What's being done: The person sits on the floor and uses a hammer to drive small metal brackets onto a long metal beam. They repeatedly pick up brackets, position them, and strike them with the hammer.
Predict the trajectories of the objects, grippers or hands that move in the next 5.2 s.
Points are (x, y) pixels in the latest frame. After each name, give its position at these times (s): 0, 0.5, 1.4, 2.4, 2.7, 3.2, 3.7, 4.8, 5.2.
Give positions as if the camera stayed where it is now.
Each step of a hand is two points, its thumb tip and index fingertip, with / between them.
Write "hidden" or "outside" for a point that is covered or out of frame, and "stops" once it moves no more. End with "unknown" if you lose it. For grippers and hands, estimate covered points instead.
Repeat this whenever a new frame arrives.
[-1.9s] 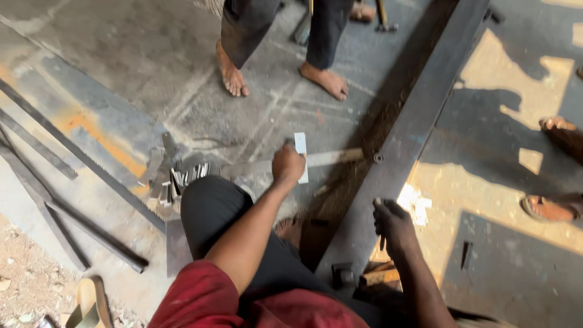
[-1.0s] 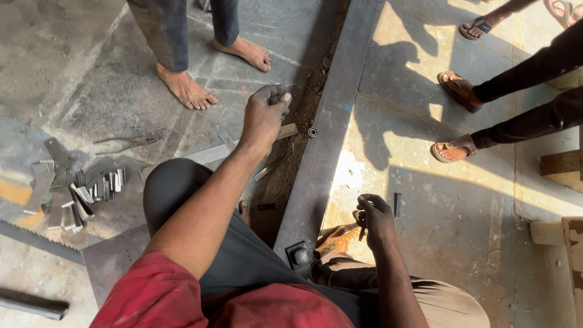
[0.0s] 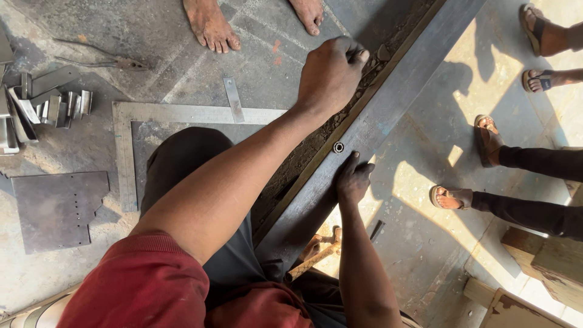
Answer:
long shiny nail punch: hidden hidden hidden (354, 92) (354, 92) (384, 71) (372, 78) (28, 121) (50, 96)
left hand: (365, 53)/(358, 60) (344, 87)/(344, 85) (354, 69)/(357, 73) (337, 90)/(339, 95) (339, 107)/(339, 110) (380, 82)/(387, 49) (357, 108)/outside outside (26, 72)/(33, 68)
right hand: (355, 154)/(364, 166) (357, 150)/(359, 166) (356, 141)/(355, 155) (352, 166)/(354, 178) (354, 154)/(353, 167) (356, 162)/(357, 176) (462, 150)/(457, 144) (401, 117)/(420, 103) (365, 85)/(380, 80)

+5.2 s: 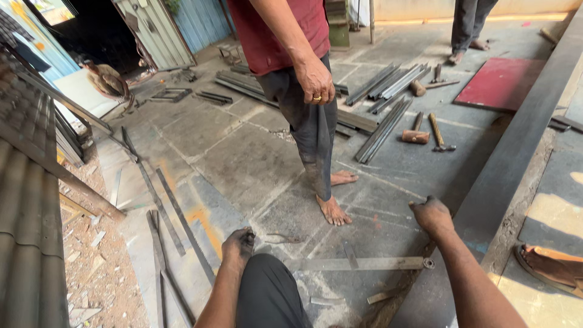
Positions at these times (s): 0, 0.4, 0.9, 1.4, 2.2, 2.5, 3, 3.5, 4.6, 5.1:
long shiny nail punch: (249, 237) (249, 234) (253, 233) (254, 234) (251, 228) (255, 233) (272, 239) (273, 240) (320, 229) (402, 254)
long dark nail: hidden hidden hidden hidden (431, 244) (419, 246) (416, 249) (405, 254) hidden (325, 269)
left hand: (244, 228)/(247, 227) (246, 224)/(248, 223) (251, 223)/(251, 224) (250, 226)/(252, 225) (257, 228)/(251, 214) (260, 235)/(256, 222) (266, 247)/(273, 234) (269, 246)/(273, 234) (327, 242)/(324, 222) (387, 256)/(391, 255)
right hand: (410, 202)/(429, 199) (404, 203)/(422, 202) (402, 203)/(421, 202) (402, 207)/(420, 206) (402, 227)/(397, 220) (392, 234)/(390, 227) (385, 240)/(386, 233) (372, 247)/(374, 242) (462, 280)/(473, 280) outside

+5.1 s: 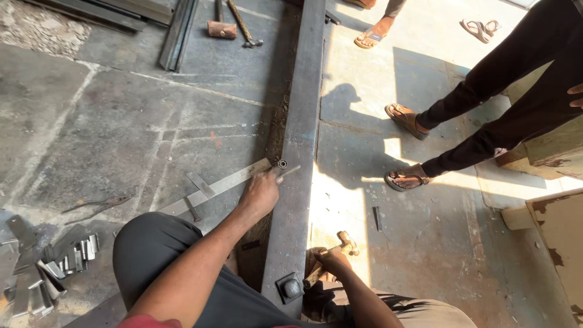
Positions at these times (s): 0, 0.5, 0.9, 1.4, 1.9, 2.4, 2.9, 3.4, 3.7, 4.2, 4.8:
ball-peen hammer with wooden handle: (333, 254) (333, 238) (325, 172) (329, 192) (325, 197) (321, 199) (321, 201) (327, 195) (327, 196) (322, 204) (322, 205)
long shiny nail punch: (288, 173) (283, 204) (286, 201) (285, 205) (289, 201) (289, 206) (288, 204) (290, 202) (290, 203) (287, 208) (285, 210)
left hand: (275, 181)/(277, 177) (273, 207)/(273, 208) (270, 201)/(272, 206) (268, 202)/(271, 205) (278, 206)/(274, 209) stops
right hand: (313, 255)/(322, 263) (335, 235)/(334, 236) (309, 199)/(313, 190) (326, 217)/(328, 218) (332, 214)/(331, 232) (325, 214)/(331, 233) (326, 215)/(332, 234) (327, 212)/(332, 231) (325, 213)/(333, 233) (326, 215)/(333, 236) (326, 216)/(333, 238)

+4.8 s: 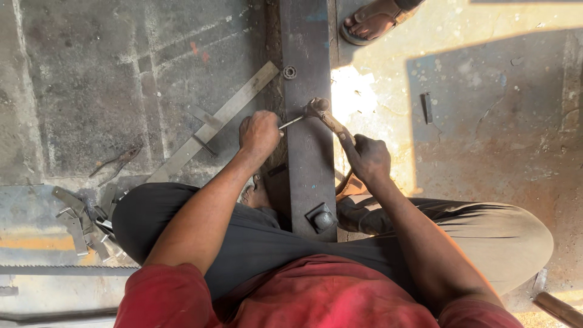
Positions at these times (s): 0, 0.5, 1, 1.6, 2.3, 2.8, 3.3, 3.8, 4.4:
ball-peen hammer with wooden handle: (337, 128) (345, 119) (340, 120) (339, 129) (346, 124) (350, 115) (340, 144) (369, 123) (363, 175)
long shiny nail punch: (291, 123) (295, 114) (293, 121) (292, 123) (293, 124) (301, 126) (297, 125) (271, 85) (282, 67)
left hand: (280, 125)/(275, 124) (282, 127)/(275, 126) (281, 127)/(277, 122) (272, 121)/(277, 122) (277, 120)/(283, 118) (295, 127)/(305, 115) (291, 122)/(306, 119) (276, 97)/(278, 93) (292, 90)/(273, 68)
right hand: (344, 129)/(356, 151) (345, 129)/(356, 148) (346, 127)/(359, 148) (346, 131)/(359, 152) (348, 130)/(361, 151) (355, 130)/(363, 111) (351, 149)/(356, 123) (363, 138)/(369, 130) (355, 150)/(363, 137)

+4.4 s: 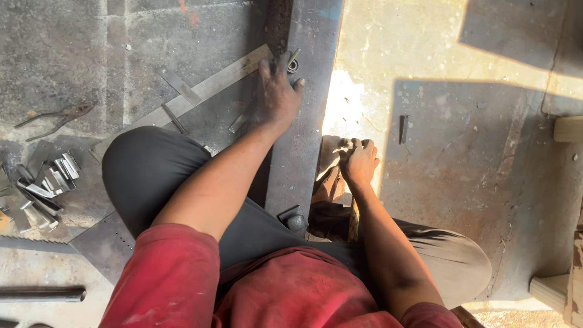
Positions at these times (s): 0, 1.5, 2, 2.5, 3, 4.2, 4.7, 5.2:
ball-peen hammer with wooden handle: (353, 178) (382, 208) stops
long shiny nail punch: (293, 57) hidden (338, 111) (312, 91) (291, 63) (377, 178) (389, 193) (385, 220)
short flat metal strip: hidden (404, 108) (423, 106) (415, 101) (401, 100) (576, 125) outside outside
small round ball bearing: (291, 66) hidden hidden (313, 107) (332, 152) stops
left hand: (299, 83)/(284, 57) (316, 93)/(308, 79) (330, 118)/(330, 100) (315, 106)/(299, 79) (297, 72)/(302, 54) (395, 194)/(399, 185) (413, 208)/(414, 204) (403, 231)/(404, 229)
right hand: (343, 154)/(353, 143) (409, 123)/(410, 127) (422, 123)/(423, 123) (402, 120)/(416, 103) (396, 120)/(404, 103) (538, 146)/(533, 128) (580, 156)/outside outside

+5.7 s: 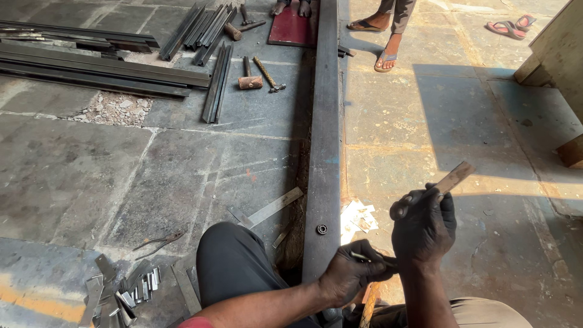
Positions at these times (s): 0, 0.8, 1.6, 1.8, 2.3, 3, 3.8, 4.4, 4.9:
ball-peen hammer with wooden handle: (370, 301) (370, 301) (370, 301) (370, 301) (370, 301) (370, 301) (370, 301) (305, 247) (299, 213)
long shiny nail punch: (360, 257) (368, 290) (303, 233) (304, 235) (308, 238) (309, 240) (312, 247) (315, 253) (318, 252)
short flat metal strip: (449, 181) (441, 184) (332, 261) (328, 259) (326, 260) (324, 260) (331, 262) (330, 269) (332, 264)
left hand: (381, 267)/(378, 263) (390, 304)/(388, 299) (308, 236)/(305, 233) (309, 238)/(306, 237) (313, 241)/(310, 238) (315, 245)/(313, 241) (313, 254)/(314, 239) (314, 260)/(317, 241) (315, 260)/(320, 243)
right hand: (440, 197)/(431, 188) (437, 201)/(420, 192) (340, 270)/(339, 256) (336, 269)/(334, 252) (335, 267)/(332, 252) (333, 267)/(332, 253) (375, 271)/(389, 273) (380, 288)/(380, 296) (348, 263)/(350, 237)

